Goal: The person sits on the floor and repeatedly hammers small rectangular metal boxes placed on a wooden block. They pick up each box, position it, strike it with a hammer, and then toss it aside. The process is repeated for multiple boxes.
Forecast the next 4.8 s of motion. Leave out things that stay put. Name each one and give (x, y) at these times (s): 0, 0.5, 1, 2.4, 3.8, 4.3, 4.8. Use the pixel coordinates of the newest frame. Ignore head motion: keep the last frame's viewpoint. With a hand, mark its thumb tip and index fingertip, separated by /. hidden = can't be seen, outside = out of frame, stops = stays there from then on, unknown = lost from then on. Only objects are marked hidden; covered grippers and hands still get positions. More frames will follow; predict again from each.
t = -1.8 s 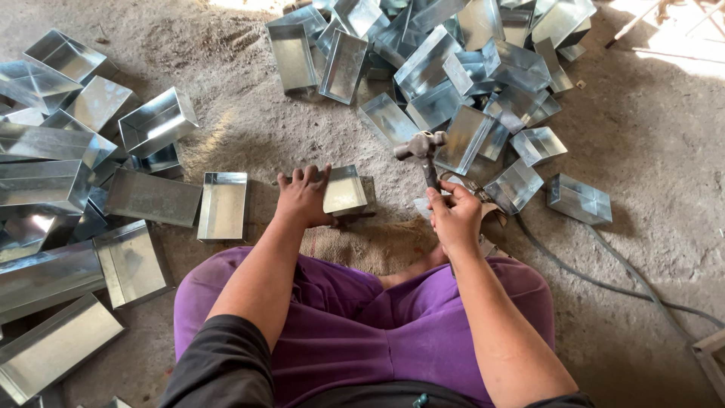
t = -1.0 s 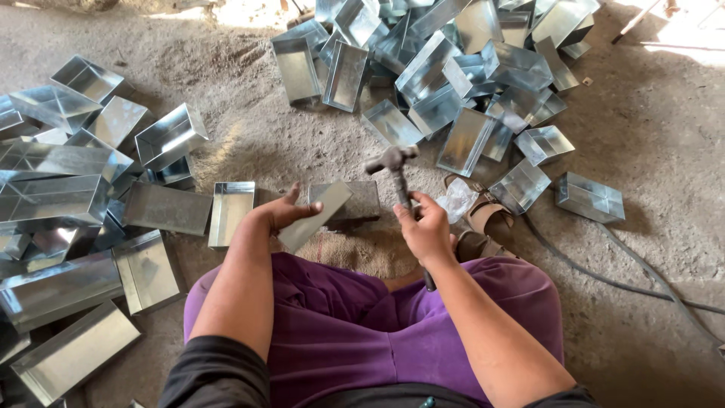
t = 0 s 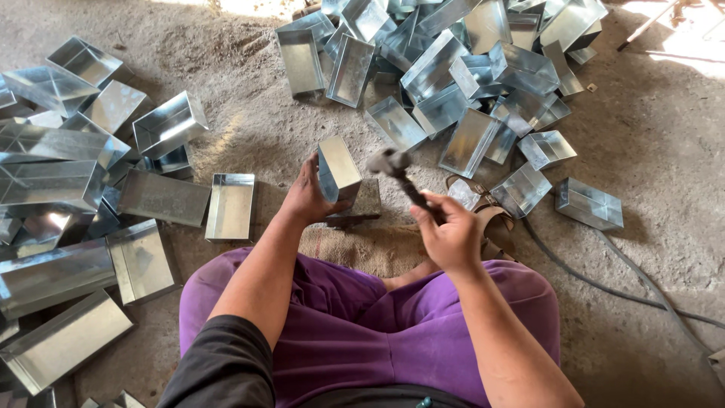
ball-peen hammer: (412, 192) (407, 195) (458, 186) (412, 186) (408, 188) (583, 139) (401, 139)
small rectangular metal box: (338, 173) (339, 172) (313, 213) (323, 195) (322, 191) (370, 192) (369, 190)
left hand: (349, 208)/(316, 151) (346, 209)/(313, 152) (320, 199)/(300, 192) (333, 199)/(313, 165) (330, 176)/(332, 176) (346, 189)/(344, 174) (345, 186)/(342, 175)
right hand: (413, 210)/(420, 198) (406, 209)/(411, 201) (443, 207)/(453, 206) (413, 200)/(419, 189) (409, 202)/(417, 192) (522, 179)/(538, 160) (399, 174)/(405, 158)

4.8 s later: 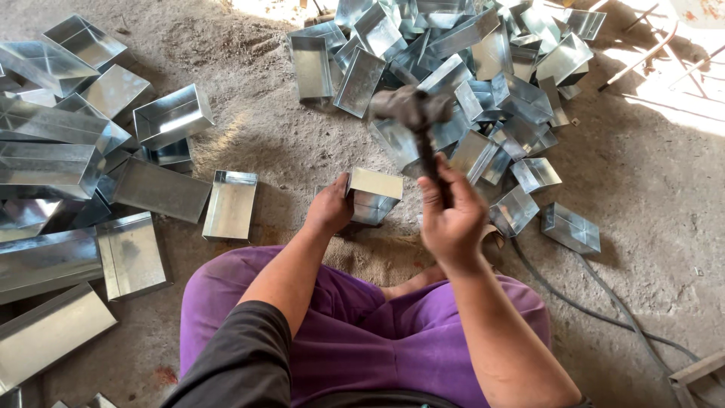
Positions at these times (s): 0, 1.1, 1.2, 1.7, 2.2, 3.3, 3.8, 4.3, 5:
ball-peen hammer: (426, 150) (449, 187) (427, 198) (420, 202) (391, 219) (409, 206) (402, 209) (513, 199) (418, 208)
small rectangular metal box: (373, 196) (330, 201) (331, 202) (328, 201) (332, 198) (316, 211) (320, 208) (348, 184) (341, 188)
left hand: (350, 190)/(347, 180) (332, 191)/(344, 188) (331, 192)/(343, 188) (334, 188)/(327, 175) (336, 236)/(331, 170) (327, 206)/(300, 188) (335, 205)/(311, 174) (353, 220)/(325, 159) (347, 215)/(322, 162)
right hand: (421, 183)/(427, 168) (440, 207)/(451, 200) (420, 211)/(428, 205) (418, 215)/(426, 206) (396, 227)/(407, 222) (406, 220)/(406, 210) (405, 225)/(405, 215) (488, 217)/(496, 201) (417, 224)/(425, 207)

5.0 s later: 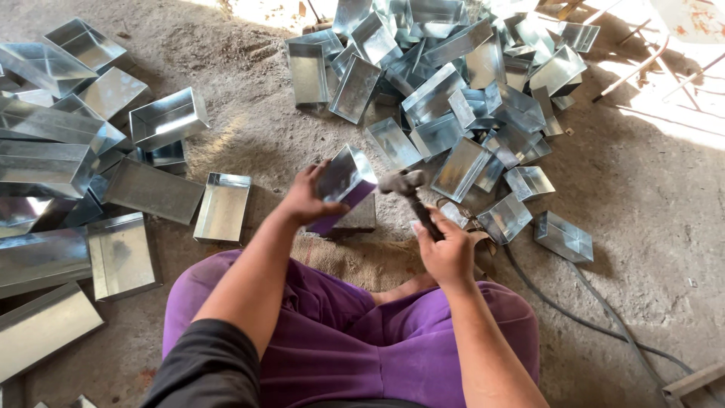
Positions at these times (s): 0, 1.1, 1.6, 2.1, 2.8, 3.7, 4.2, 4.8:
ball-peen hammer: (418, 207) (424, 196) (395, 208) (411, 200) (417, 199) (389, 207) (361, 217) (385, 271)
small rectangular metal box: (342, 187) (322, 197) (318, 194) (326, 189) (322, 193) (323, 205) (310, 218) (496, 181)
left hand: (348, 213)/(324, 160) (328, 227)/(326, 169) (337, 222)/(323, 165) (325, 208)/(321, 160) (324, 227)/(318, 166) (325, 236)/(330, 177) (326, 259)/(336, 194) (448, 215)/(458, 159)
right hand: (416, 223)/(425, 207) (422, 210)/(430, 197) (402, 227)/(406, 211) (412, 221)/(420, 208) (417, 217)/(426, 206) (390, 218)/(397, 207) (365, 244)/(369, 240) (363, 244)/(372, 230)

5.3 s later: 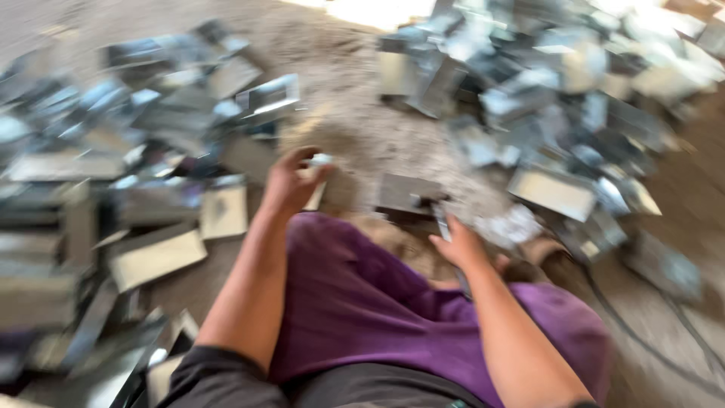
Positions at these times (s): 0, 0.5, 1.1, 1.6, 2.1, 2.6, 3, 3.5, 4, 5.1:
ball-peen hammer: (443, 227) (460, 219) (452, 226) (490, 195) (447, 213) (470, 189) (481, 184) (537, 181) (472, 189) (626, 163)
small rectangular metal box: (224, 209) (225, 203) (296, 156) (395, 178) (394, 178) (396, 189) (402, 187) (379, 189) (394, 179) (420, 182)
left hand: (325, 170)/(315, 153) (265, 231)/(249, 230) (296, 170)/(293, 169) (368, 190)/(370, 187) (390, 218)/(402, 158) (385, 225)/(405, 169) (391, 225)/(407, 160) (385, 180)/(356, 161) (397, 211)/(385, 148) (400, 184)/(402, 161)
right hand: (433, 239)/(450, 214) (447, 231)/(458, 223) (444, 223)/(443, 226) (482, 208)/(492, 203) (452, 221)/(456, 205) (463, 196)/(470, 185) (473, 195)/(477, 189) (514, 186)/(517, 182) (465, 200)/(469, 198) (568, 169)/(598, 146)

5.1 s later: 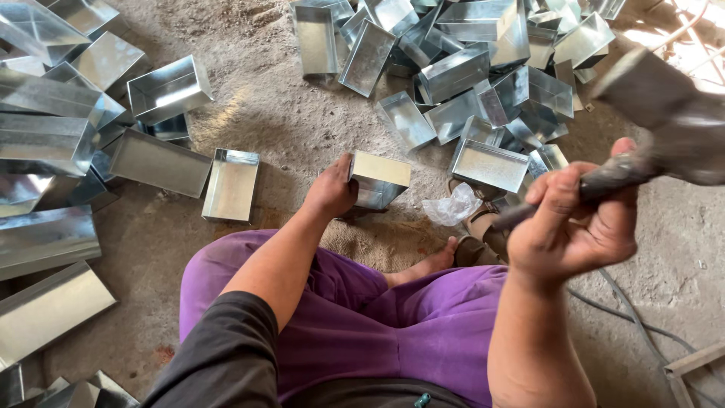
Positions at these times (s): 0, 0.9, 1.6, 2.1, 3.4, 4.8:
ball-peen hammer: (617, 173) (553, 150) (470, 174) (425, 181) (422, 187) (516, 140)
small rectangular metal box: (377, 181) (368, 181) (330, 175) (328, 184) (335, 193) (370, 186)
left hand: (351, 180)/(349, 154) (344, 176)/(345, 154) (342, 165)/(354, 161) (338, 164)/(342, 152) (321, 164)/(324, 157) (346, 176)/(348, 160)
right hand: (557, 180)/(584, 153) (530, 172)/(534, 169) (462, 190)/(470, 180) (422, 198)/(427, 190) (420, 200)/(426, 194) (483, 175)/(491, 167)

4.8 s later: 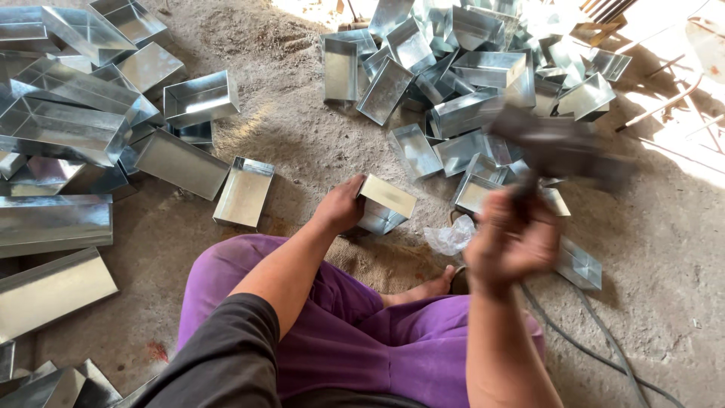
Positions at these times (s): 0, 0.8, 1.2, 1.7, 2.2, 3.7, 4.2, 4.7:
ball-peen hammer: (535, 172) (450, 211) (438, 210) (436, 212) (409, 213) (460, 219) (414, 222) (434, 215)
small rectangular metal box: (384, 205) (346, 193) (347, 194) (348, 207) (355, 213) (324, 205) (330, 209) (353, 199)
left hand: (363, 193)/(366, 179) (362, 192)/(373, 184) (360, 194)/(370, 186) (361, 208)/(356, 176) (346, 238)/(367, 180) (338, 199)/(312, 178) (348, 207)/(326, 170) (349, 228)/(357, 167)
right hand: (502, 201)/(509, 194) (439, 219)/(446, 215) (430, 222)/(438, 219) (432, 223)/(443, 211) (410, 220)/(414, 211) (444, 220)/(447, 211) (412, 231)/(415, 223) (430, 223)/(437, 213)

